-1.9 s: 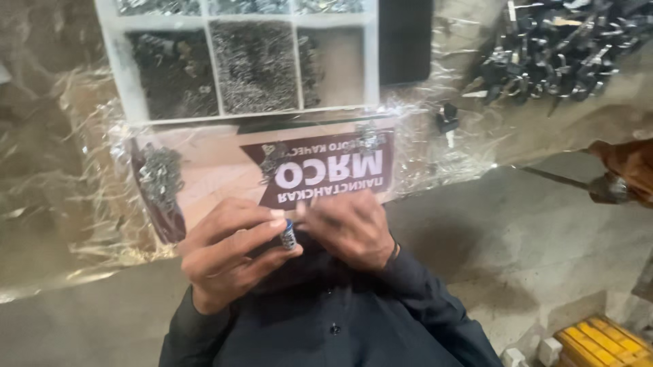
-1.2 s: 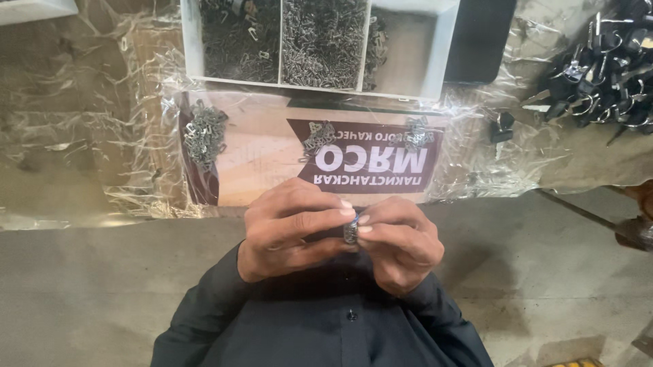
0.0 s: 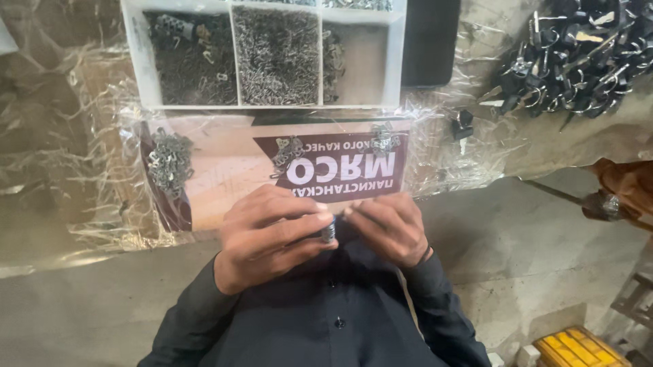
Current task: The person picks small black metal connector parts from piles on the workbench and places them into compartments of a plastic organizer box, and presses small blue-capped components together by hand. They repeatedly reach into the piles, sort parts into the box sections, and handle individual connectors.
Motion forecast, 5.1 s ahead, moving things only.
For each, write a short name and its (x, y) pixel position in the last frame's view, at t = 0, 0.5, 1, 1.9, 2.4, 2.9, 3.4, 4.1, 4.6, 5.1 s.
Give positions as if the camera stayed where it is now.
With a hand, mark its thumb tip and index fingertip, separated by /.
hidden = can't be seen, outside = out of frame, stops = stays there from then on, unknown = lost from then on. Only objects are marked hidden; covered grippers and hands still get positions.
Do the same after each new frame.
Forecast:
blue-capped lock cylinder: (329, 230) (320, 236) (316, 242) (127, 256) (258, 243) (290, 243) (343, 223) (356, 212) (329, 212) (314, 236)
black-headed keys on a ring: (462, 126) (462, 126) (462, 126) (462, 126) (462, 126) (462, 126) (462, 126) (397, 201) (359, 203) (343, 214)
left hand: (332, 243)/(326, 217) (323, 248)/(316, 220) (314, 251)/(312, 225) (157, 266)/(100, 249) (270, 257)/(244, 228) (298, 253)/(279, 224) (328, 237)/(340, 220) (350, 220)/(353, 200) (328, 226)/(322, 207) (301, 241)/(281, 211)
right hand: (354, 218)/(347, 210) (330, 237)/(340, 242) (338, 235)/(332, 241) (228, 236)/(213, 210) (305, 236)/(308, 238) (310, 239)/(305, 241) (365, 227)/(369, 210) (400, 206)/(408, 190) (348, 210)/(354, 193) (356, 224)/(345, 211)

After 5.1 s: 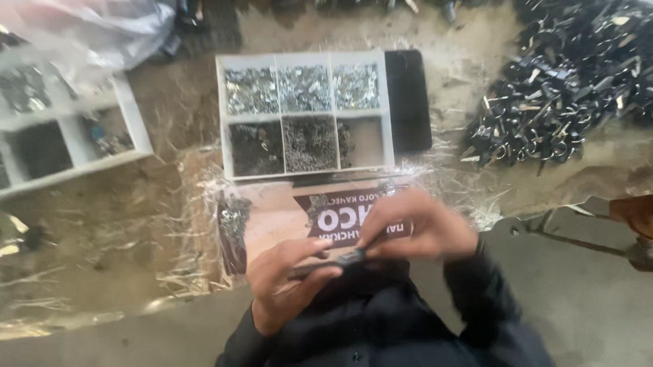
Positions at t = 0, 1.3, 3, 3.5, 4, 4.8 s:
left hand: (335, 266)/(320, 241) (354, 234)/(346, 212) unknown
right hand: (376, 249)/(367, 238) (558, 55)/(564, 50) (451, 163)/(459, 155) stops

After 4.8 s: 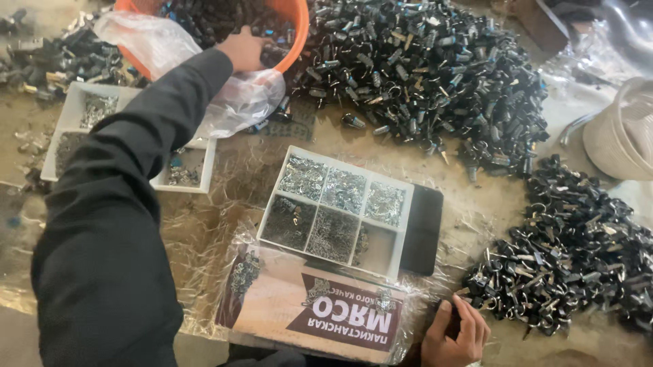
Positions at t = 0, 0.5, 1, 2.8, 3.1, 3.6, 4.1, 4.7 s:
handful of blue-capped lock cylinders: hidden hidden (287, 135) (290, 225) stops
handful of blue-capped lock cylinders: hidden hidden hidden hidden (361, 165) (381, 264) (377, 251) (377, 251)
left hand: (287, 77)/(297, 31) (269, 39)/(276, 24) (296, 157)/(302, 146) unknown
right hand: (447, 302)/(456, 298) (451, 305)/(459, 301) (448, 306)/(457, 301) (447, 305)/(455, 300) (446, 305)/(453, 302) (446, 307)/(454, 303) (385, 276)/(396, 263) (355, 298)/(361, 295)

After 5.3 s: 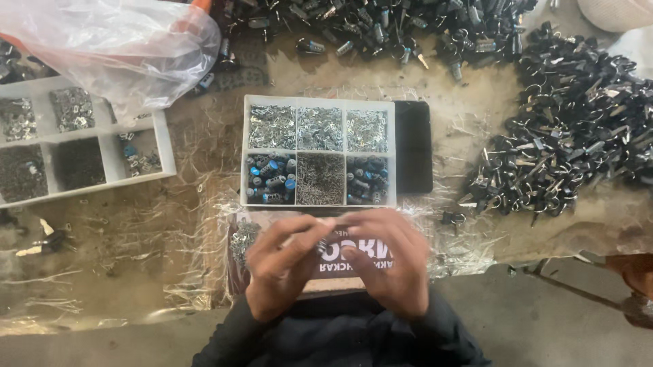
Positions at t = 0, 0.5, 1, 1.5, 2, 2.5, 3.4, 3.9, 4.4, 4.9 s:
blue-capped lock cylinder: (329, 234) (307, 230) (336, 233) (318, 196) (315, 189) (312, 193) (310, 188) (313, 189) (314, 192) (307, 186)
left hand: (325, 245)/(329, 222) (321, 242)/(311, 207) (341, 243)/(334, 219) (312, 209)/(311, 178) (316, 204)/(304, 177) (319, 202)/(302, 178) (314, 199)/(302, 174) (314, 196)/(304, 175) (315, 199)/(311, 178) (312, 196)/(301, 172)
right hand: (346, 249)/(357, 235) (389, 335)/(415, 323) (341, 239)/(341, 221) (320, 184)/(321, 170) (320, 173)/(321, 169) (326, 186)/(322, 185) (329, 175)/(331, 168) (329, 195)/(327, 188) (329, 197)/(328, 190) (329, 171)/(330, 166)

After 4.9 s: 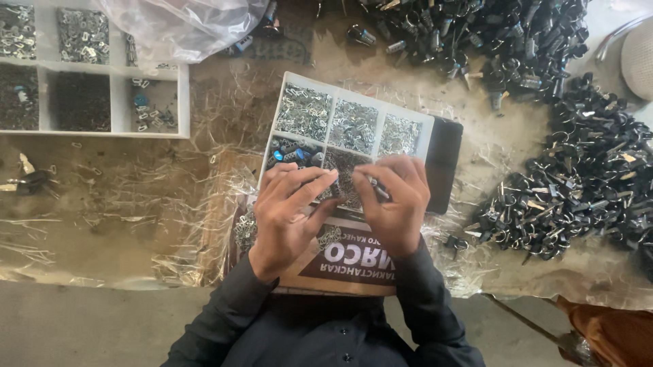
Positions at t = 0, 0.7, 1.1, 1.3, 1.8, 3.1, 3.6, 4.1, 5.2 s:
blue-capped lock cylinder: (335, 189) (342, 200) (338, 191) (338, 192) (337, 192) hidden (333, 185) (336, 186) (335, 194)
left hand: (335, 200)/(333, 173) (333, 208)/(341, 187) (336, 205)/(330, 178) (337, 202)/(334, 177) (343, 199)/(331, 176) (333, 205)/(342, 177) (336, 195)/(329, 169) (331, 192)/(330, 173) (332, 206)/(330, 185)
right hand: (357, 176)/(360, 172) (348, 203)/(348, 192) (348, 178)/(351, 168) (341, 178)/(345, 167) (348, 189)/(344, 187) (345, 195)/(352, 187) (354, 168)/(357, 159) (344, 190)/(344, 181) (350, 181)/(356, 170)

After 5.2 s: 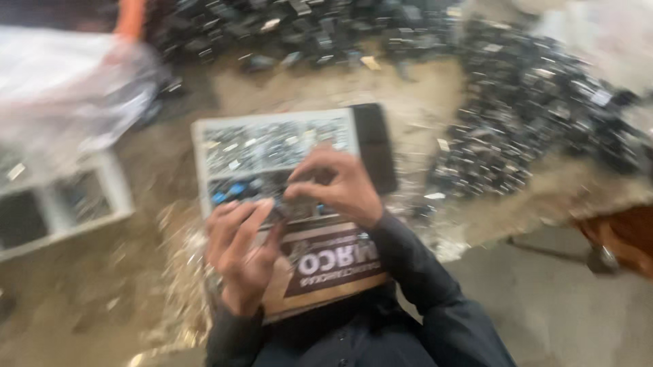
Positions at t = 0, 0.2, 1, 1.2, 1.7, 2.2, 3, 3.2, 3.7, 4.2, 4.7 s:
blue-capped lock cylinder: (278, 210) (276, 208) (274, 205) (273, 205) (274, 207) (274, 209) (266, 218) (263, 218) (315, 288) (340, 300) (348, 305)
left hand: (281, 222)/(267, 204) (281, 216)/(265, 199) (281, 212)/(259, 197) (282, 211)/(260, 198) (281, 212)/(260, 199) (276, 210)/(264, 200) (279, 223)/(252, 213) (278, 226)/(248, 214) (317, 296)/(300, 296) (347, 312)/(332, 293) (354, 315)/(341, 295)
right hand: (290, 193)/(292, 181) (283, 183)/(280, 176) (289, 180)/(289, 174) (293, 201)/(293, 196) (292, 207)/(289, 200) (292, 211)/(290, 201) outside outside (348, 285)/(353, 269) (337, 300)/(353, 253) (335, 300)/(352, 248)

